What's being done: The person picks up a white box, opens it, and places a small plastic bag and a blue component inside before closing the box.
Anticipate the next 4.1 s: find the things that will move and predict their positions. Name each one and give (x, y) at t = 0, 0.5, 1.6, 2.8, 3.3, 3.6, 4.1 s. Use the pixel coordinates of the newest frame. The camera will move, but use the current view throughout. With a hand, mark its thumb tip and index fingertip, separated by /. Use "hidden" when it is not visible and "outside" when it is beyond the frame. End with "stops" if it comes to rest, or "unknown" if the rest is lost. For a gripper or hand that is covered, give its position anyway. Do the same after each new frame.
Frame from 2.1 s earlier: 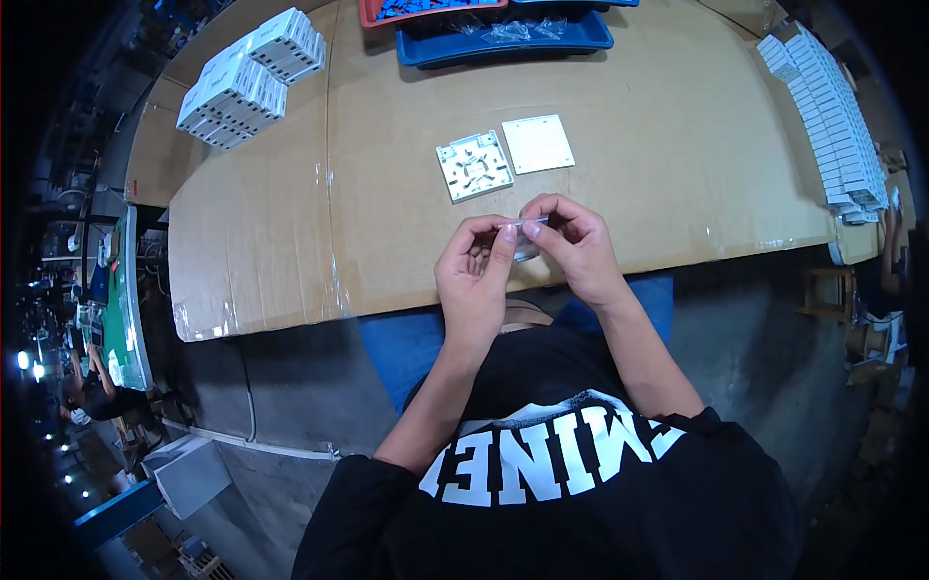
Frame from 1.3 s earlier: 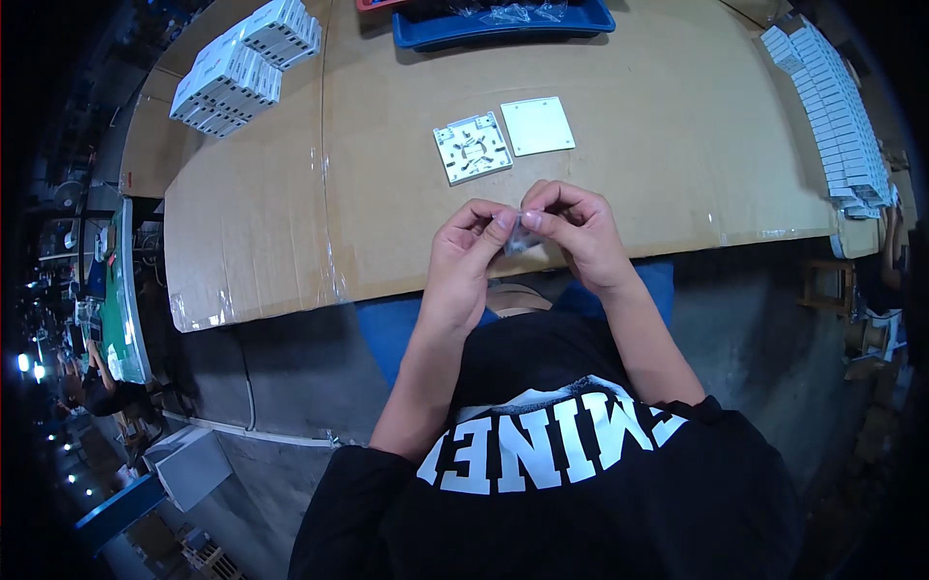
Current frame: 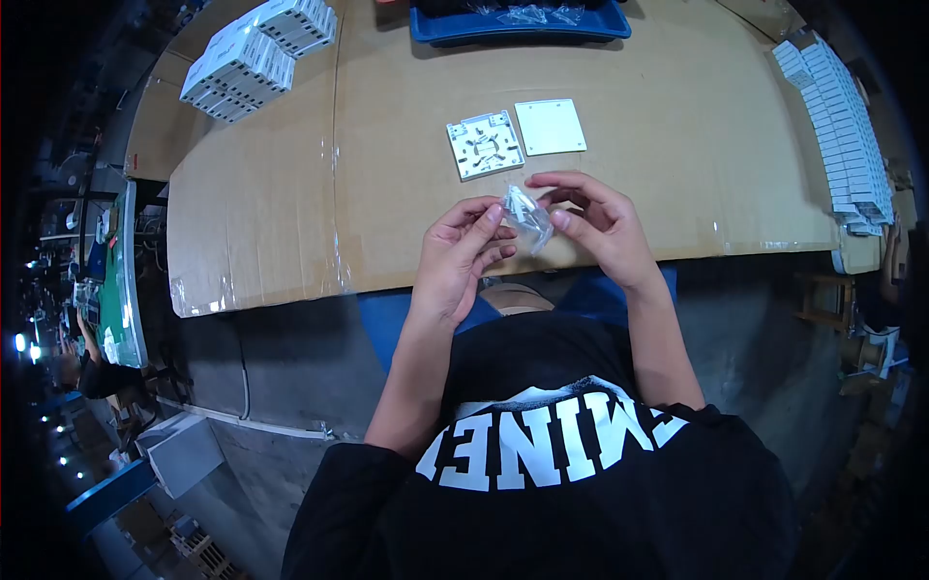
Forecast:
small clear plastic bag of parts: (527, 216) (527, 225) (517, 212) (516, 215) (514, 228) (502, 223) (509, 226)
left hand: (491, 211)/(501, 204) (509, 223)/(511, 213) (491, 203)/(485, 191) (505, 222)/(506, 202) (515, 216)/(513, 204) (509, 210)/(507, 201) (519, 225)/(512, 201)
right hand: (553, 218)/(540, 179) (525, 240)/(516, 198) (535, 209)/(530, 175) (540, 213)/(542, 187) (531, 218)/(525, 210) (527, 216)/(523, 208) (538, 217)/(528, 217)

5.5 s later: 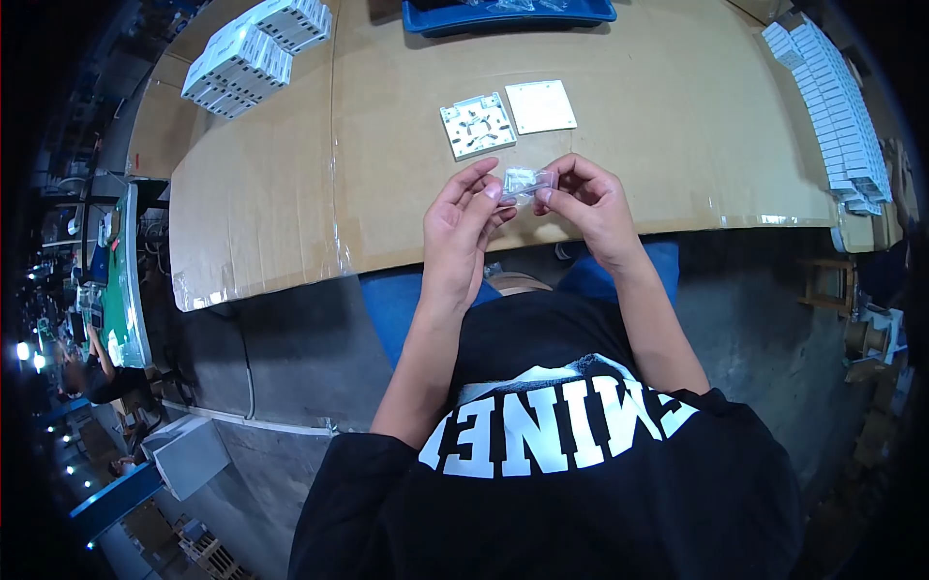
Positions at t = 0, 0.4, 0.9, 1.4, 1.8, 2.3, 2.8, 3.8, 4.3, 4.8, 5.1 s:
small clear plastic bag of parts: (525, 186) (522, 191) (512, 198) (517, 215) (526, 218) (527, 200) (539, 187) (511, 172) (506, 173) (509, 186) (521, 190)
left hand: (495, 189)/(493, 164) (504, 189)/(510, 179) (505, 194)/(500, 185) (508, 197)/(508, 186) (510, 203)/(515, 192) (510, 200)/(500, 171) (517, 189)/(511, 173) (495, 179)/(490, 163) (497, 180)/(484, 154) (501, 177)/(508, 169) (508, 180)/(509, 175)
right hand: (542, 192)/(542, 182) (540, 200)/(537, 188) (533, 197)/(530, 190) (536, 215)/(533, 207) (539, 222)/(540, 212) (540, 208)/(537, 197) (536, 198)/(536, 177) (529, 174)/(529, 158) (528, 174)/(531, 165) (523, 180)/(527, 172) (531, 180)/(534, 167)

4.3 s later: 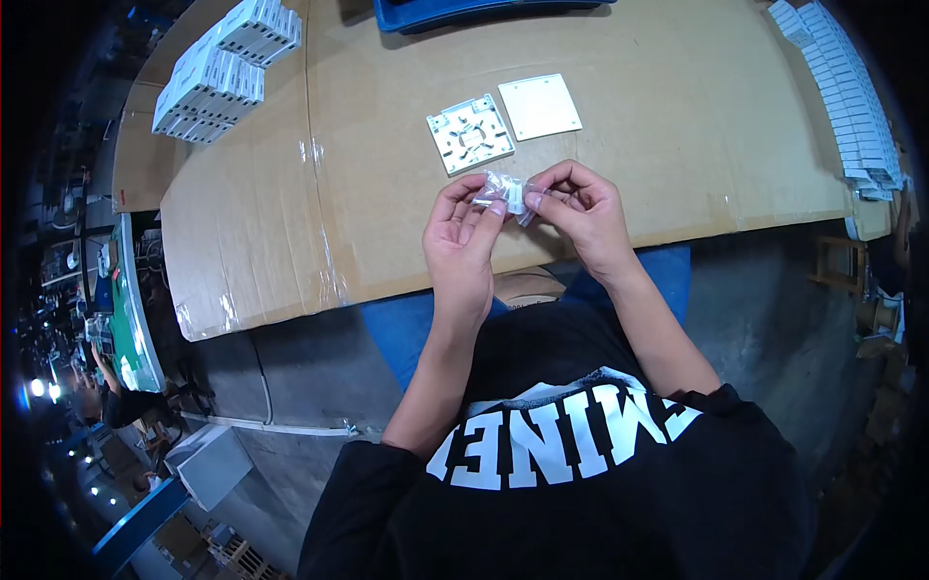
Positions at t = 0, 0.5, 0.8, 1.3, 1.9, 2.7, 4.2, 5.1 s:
small clear plastic bag of parts: (505, 196) (510, 213) (523, 217) (505, 208) (514, 199) (462, 139) (457, 140) (450, 129)
left hand: (495, 205)/(479, 175) (500, 203)/(507, 190) (508, 207)/(509, 199) (478, 192)/(486, 182) (486, 195)/(498, 187) (454, 148)/(449, 133) (453, 159)/(447, 148) (449, 167)/(405, 98)
right hand: (530, 197)/(533, 185) (524, 205)/(528, 196) (534, 205)/(537, 189) (536, 202)/(527, 184) (544, 189)/(530, 184) (504, 129)/(493, 126) (493, 132)/(489, 127) outside/(496, 0)

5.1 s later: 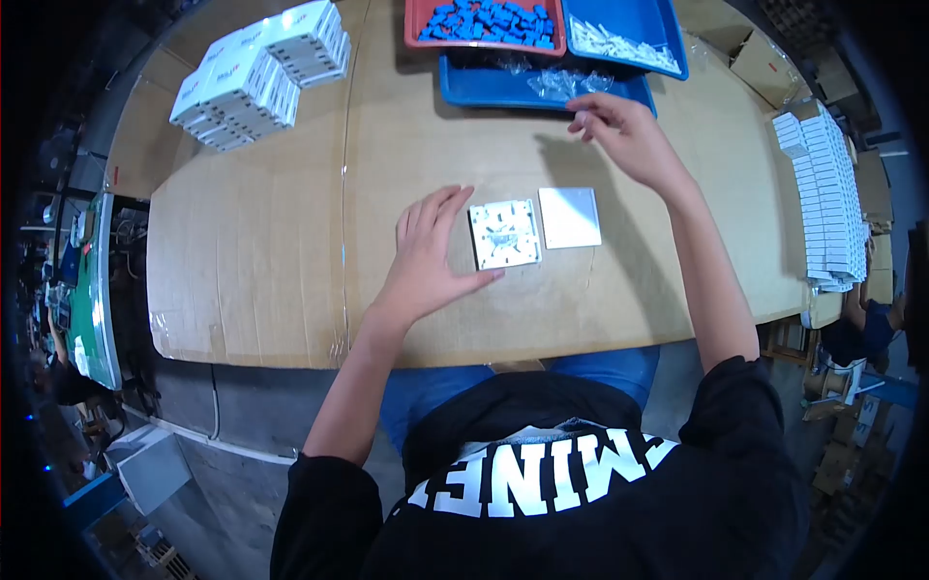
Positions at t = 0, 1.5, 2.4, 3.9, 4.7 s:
small clear plastic bag of parts: (504, 235) (518, 268) (509, 275) hidden (500, 289)
white square box base: (504, 235) (513, 264) (509, 267) (505, 263) (493, 280)
white square box lid: (570, 217) (570, 217) (570, 217) (570, 217) (586, 230)
small blue connector: hidden (602, 192) (520, 254) hidden (503, 273)
left hand: (493, 269)/(469, 193) (501, 305)/(480, 245) (498, 305)/(474, 246) (489, 305)/(471, 241) (514, 309)/(470, 244)
right hand: (580, 120)/(570, 115) (612, 194)/(605, 177) (521, 271)/(517, 232) (492, 286)/(490, 252) (605, 234)/(601, 225)

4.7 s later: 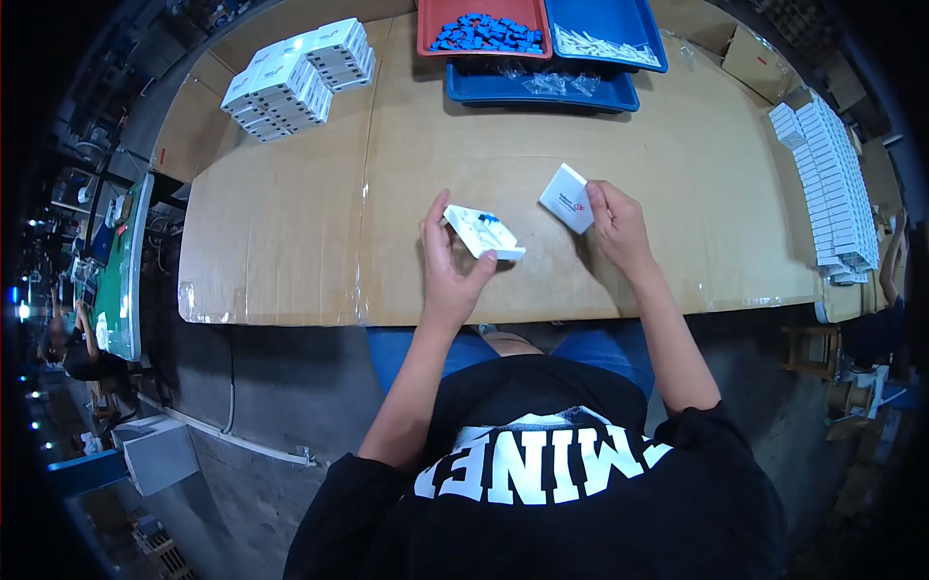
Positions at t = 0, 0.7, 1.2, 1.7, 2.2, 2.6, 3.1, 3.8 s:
small clear plastic bag of parts: (485, 233) (493, 262) (530, 276) (541, 285) (542, 300) (539, 297) hidden hidden
white square box base: (483, 235) (496, 264) (532, 280) (543, 293) (544, 304) (542, 302) (533, 304) (526, 318)
white square box lid: (570, 197) (565, 208) (605, 220) (545, 255) (537, 277) (535, 273) (536, 288) (547, 317)
small blue connector: (488, 219) (528, 275) (560, 298) (569, 309) (568, 317) (566, 316) hidden hidden
left hand: (498, 251)/(459, 195) (453, 246)/(508, 224) (492, 249)/(554, 249) (505, 262)/(556, 257) (508, 267)/(556, 263) stops
right hand: (585, 196)/(583, 191) (552, 229)/(568, 189) (638, 207)/(590, 180) (565, 264)/(532, 243) (545, 290)/(526, 268) (538, 278)/(523, 269) (532, 301)/(516, 272) (544, 365)/(527, 292)

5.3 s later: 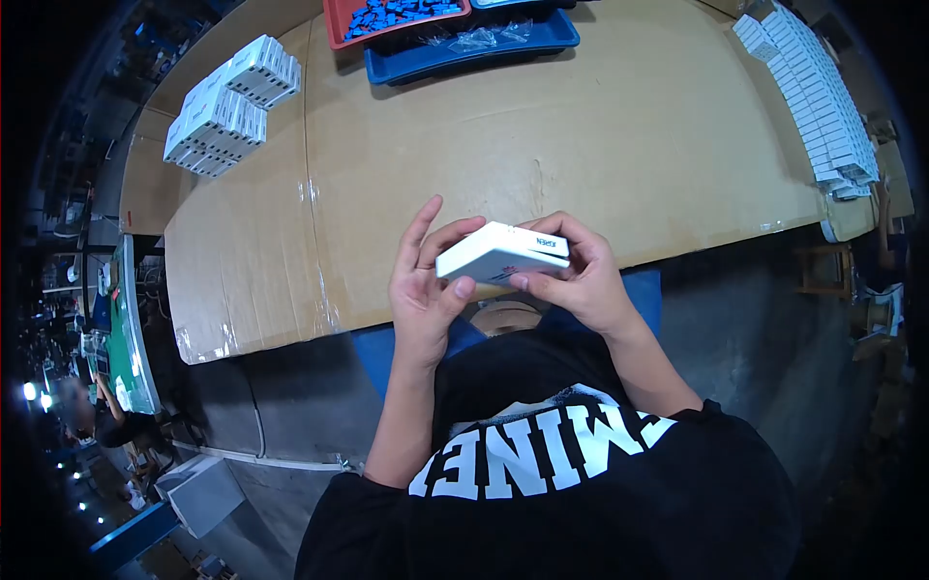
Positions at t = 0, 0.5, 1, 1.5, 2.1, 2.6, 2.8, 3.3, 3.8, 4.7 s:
white square box base: (502, 242) (514, 232) (512, 272) (515, 271) (516, 271) (515, 272) (516, 273) (516, 271) (523, 269) (508, 273)
white square box lid: (501, 265) (514, 263) (516, 292) (518, 289) (520, 287) (520, 291) (519, 291) (520, 288) (521, 288) (510, 294)
left hand: (476, 274)/(448, 205) (498, 275)/(475, 229) (507, 309)/(496, 259) (509, 305)/(500, 258) (513, 305)/(503, 257) (510, 304)/(501, 258) (508, 302)/(501, 258) (510, 299)/(504, 258) (511, 299)/(499, 259) (500, 299)/(490, 265)
right hand: (520, 289)/(519, 238) (539, 267)/(534, 235) (530, 308)/(527, 261) (532, 302)/(532, 260) (535, 299)/(529, 257) (533, 301)/(529, 258) (532, 302)/(529, 260) (534, 296)/(528, 260) (536, 285)/(528, 242) (527, 295)/(523, 249)

